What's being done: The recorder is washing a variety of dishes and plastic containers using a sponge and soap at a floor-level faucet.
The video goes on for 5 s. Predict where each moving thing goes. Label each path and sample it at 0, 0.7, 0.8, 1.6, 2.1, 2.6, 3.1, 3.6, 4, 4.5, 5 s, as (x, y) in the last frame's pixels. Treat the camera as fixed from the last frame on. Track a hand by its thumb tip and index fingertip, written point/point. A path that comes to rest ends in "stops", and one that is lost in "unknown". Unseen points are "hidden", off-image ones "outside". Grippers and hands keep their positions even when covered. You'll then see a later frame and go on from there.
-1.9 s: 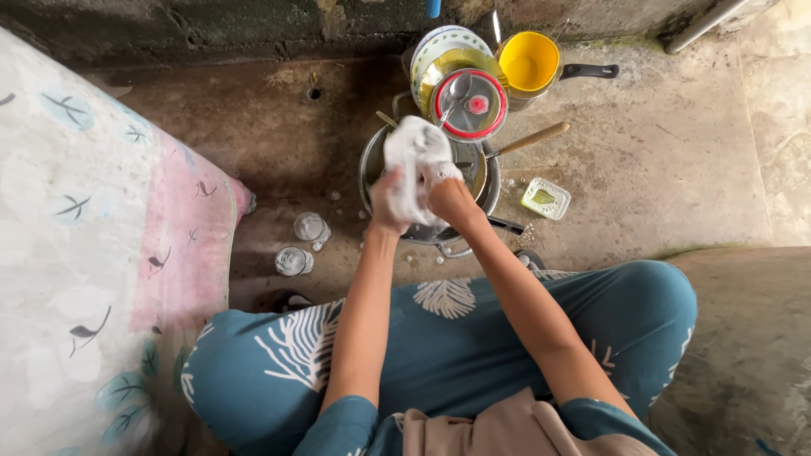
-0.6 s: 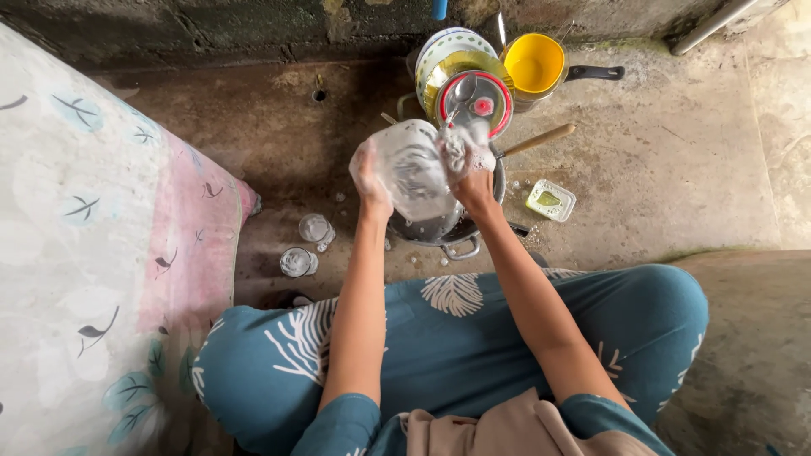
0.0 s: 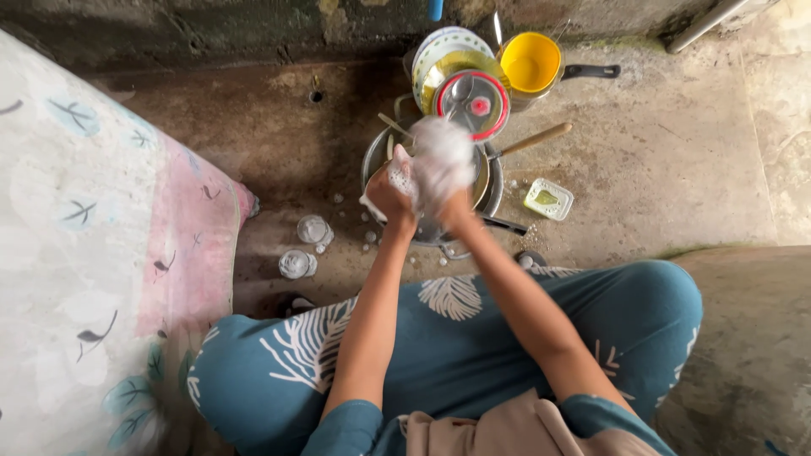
clear rectangular plastic container: (412, 180) (423, 187) (424, 176) (446, 154) (412, 142) (405, 143) (407, 144) (427, 167) (397, 145) (381, 133) (381, 159)
soapy sponge: (441, 152) (457, 161) (474, 156) (506, 132) (413, 168) (425, 161) (393, 169) (472, 133) (442, 163) (417, 149) (398, 141)
left hand: (399, 147)/(405, 169) (387, 142)/(398, 171) (360, 138)/(373, 168) (392, 141)/(405, 152) (361, 151)/(381, 151) (365, 161)/(386, 165) (388, 148)/(396, 161) (374, 156)/(384, 158) (347, 170)/(364, 154) (353, 147)/(370, 160) (353, 147)/(368, 168)
right hand: (425, 140)/(423, 127) (427, 170)/(432, 161) (456, 158)/(452, 151) (474, 133)/(488, 117) (398, 180)/(397, 151) (395, 181)/(391, 167) (377, 197)/(378, 164) (459, 116)/(446, 111) (417, 171)/(434, 143) (412, 155)/(413, 126) (380, 155)/(387, 122)

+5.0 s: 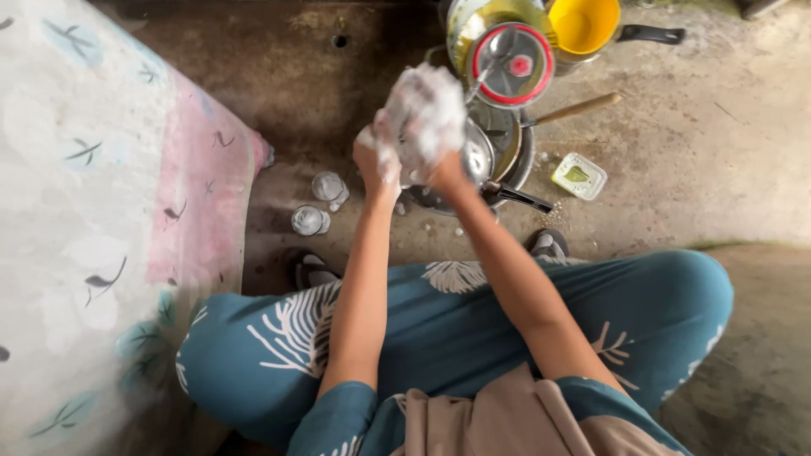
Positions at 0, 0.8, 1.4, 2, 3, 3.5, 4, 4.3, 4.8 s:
clear rectangular plastic container: (412, 127) (340, 113) (360, 152) stops
soapy sponge: (431, 108) (513, 135) (524, 177) (512, 188) (425, 114) (508, 164) (480, 179) (486, 175) (495, 171)
steel saucepan with black handle: (459, 158) (459, 158) (459, 158) (454, 170) (414, 58) (386, 64) (395, 67) (402, 66) (402, 64)
left hand: (380, 110)/(395, 135) (365, 146)/(368, 148) (369, 192)/(373, 190) (390, 165)/(392, 166) (420, 145)/(408, 133) (387, 112)/(394, 122) (401, 116)/(408, 132) (415, 133)/(408, 137) (466, 157)/(468, 144)
right hand: (411, 121)/(420, 85) (495, 125)/(493, 129) (509, 178)/(505, 171) (497, 184)/(495, 180) (411, 116)/(405, 95) (486, 159)/(487, 158) (461, 175)/(462, 170) (470, 170)/(469, 163) (479, 168)/(478, 158)

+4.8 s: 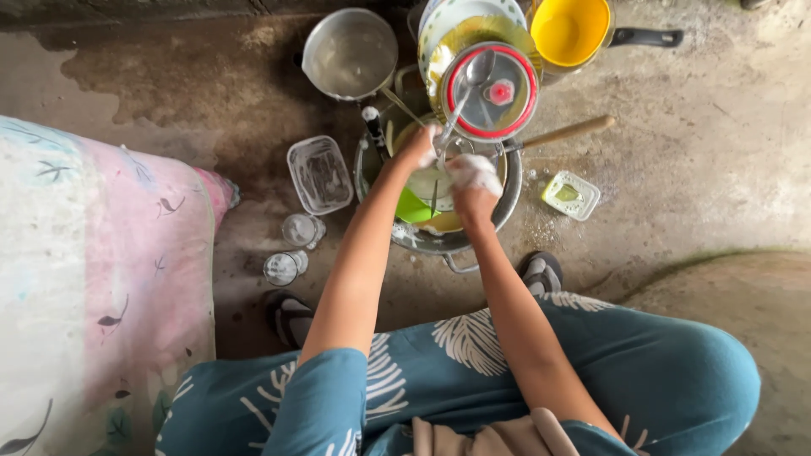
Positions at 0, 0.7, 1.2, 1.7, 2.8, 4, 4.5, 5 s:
soapy sponge: (473, 175) (467, 199) (473, 209) (496, 177) (488, 179) (588, 171) (606, 149) (441, 162)
clear glass mug: (446, 149) (462, 164) (455, 195) (470, 177) (329, 62) (548, 124) (540, 139) (382, 327)
left hand: (441, 145)/(443, 129) (448, 135)/(459, 124) (424, 168)/(426, 162) (437, 174)/(417, 151) (343, 70)/(344, 78) (407, 149)/(406, 145) (405, 130)/(393, 150) (390, 171)/(379, 172)
right hand: (455, 172)/(452, 162) (447, 190)/(442, 185) (447, 210)/(453, 196) (475, 166)/(485, 170) (466, 169)/(472, 171) (574, 162)/(580, 157) (628, 117)/(614, 114) (425, 178)/(417, 165)

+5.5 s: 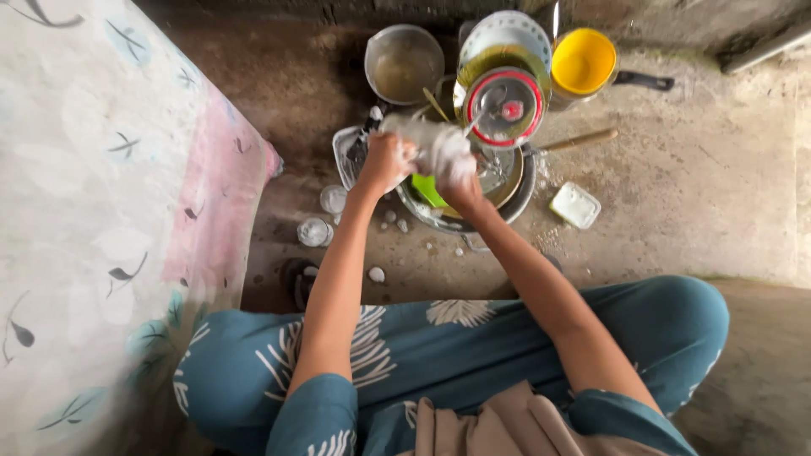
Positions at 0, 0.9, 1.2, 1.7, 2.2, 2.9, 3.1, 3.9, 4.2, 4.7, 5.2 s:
soapy sponge: (450, 161) (439, 208) (432, 189) (403, 197) (412, 193) (432, 204) (439, 202) (421, 213) (427, 190) stops
clear glass mug: (418, 139) (424, 189) (401, 147) (372, 186) (383, 172) (401, 180) (403, 188) (405, 193) (392, 172) (398, 169) (391, 164)
left hand: (416, 161)/(409, 158) (421, 210)/(421, 203) (403, 190)/(402, 180) (376, 176)/(348, 172) (375, 169)/(382, 142) (392, 175)/(402, 160) (387, 174)/(389, 163) (365, 156)/(374, 148) (364, 158)/(377, 149) (395, 163)/(406, 147) (379, 151)/(391, 146)
right hand: (442, 145)/(440, 130) (420, 213)/(413, 205) (422, 177)/(413, 172) (391, 207)/(394, 192) (404, 202)/(401, 178) (427, 215)/(421, 208) (421, 211)/(419, 199) (402, 238)/(395, 197) (415, 214)/(416, 196) (424, 198)/(414, 182) (416, 201)/(405, 191)

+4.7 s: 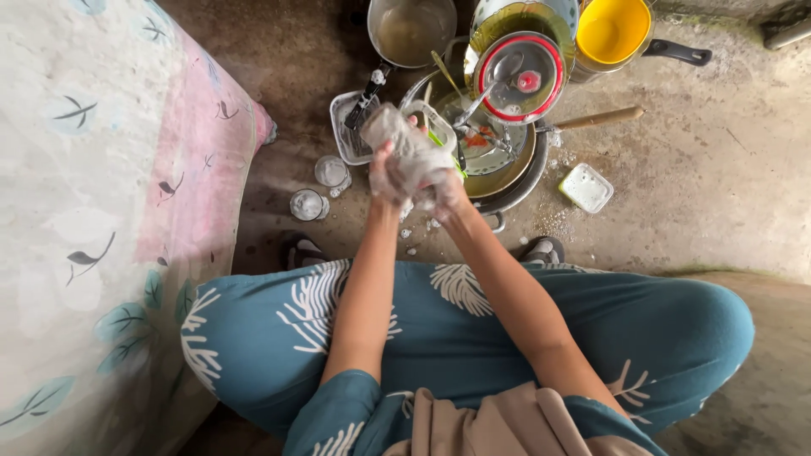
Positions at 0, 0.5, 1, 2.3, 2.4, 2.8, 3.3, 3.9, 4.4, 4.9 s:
soapy sponge: (432, 175) (434, 171) (431, 160) (421, 180) (428, 174) (427, 167) (439, 173) (466, 132) (441, 165) (429, 164)
clear glass mug: (400, 143) (394, 137) (405, 138) (392, 138) (393, 138) (393, 132) (419, 137) (391, 139) (404, 152) (397, 160)
left hand: (398, 137)/(411, 120) (382, 123)/(394, 117) (405, 132)/(411, 125) (384, 129)/(391, 119) (385, 126)/(387, 119) (391, 125)/(402, 119) (436, 158)/(404, 126) (364, 107)/(397, 104) (382, 112)/(398, 120) (398, 117)/(412, 128)
right hand: (426, 176)/(416, 158) (418, 179)/(408, 168) (407, 179)/(397, 150) (409, 182)/(403, 163) (407, 178)/(399, 157) (410, 170)/(423, 156) (418, 171)/(419, 133) (450, 133)/(445, 135) (418, 176)/(406, 151) (407, 169)/(414, 157)

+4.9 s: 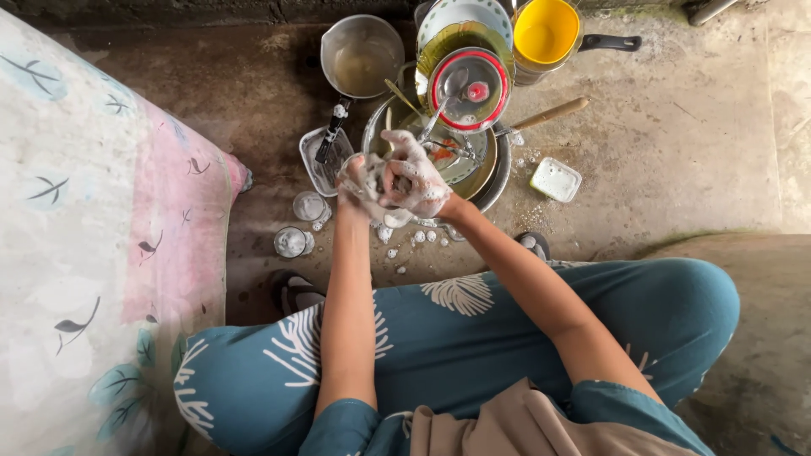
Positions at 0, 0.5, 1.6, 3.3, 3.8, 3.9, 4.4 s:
soapy sponge: (400, 185) (404, 192) (436, 178) (411, 185) (418, 186) (422, 181) (407, 194)
clear glass mug: (371, 185) (374, 184) (378, 163) (374, 178) (363, 165) (367, 162) (347, 175)
left hand: (366, 144)/(381, 153) (359, 152)/(372, 156) (384, 151)/(352, 134) (367, 156)/(360, 152) (340, 158)/(351, 137) (345, 152)/(357, 133) (324, 157)/(341, 144)
right hand: (380, 192)/(385, 181) (379, 192)/(372, 173) (413, 178)/(405, 167) (410, 177)/(405, 156) (399, 199)/(387, 168) (398, 188)/(393, 160) (395, 196)/(392, 173)

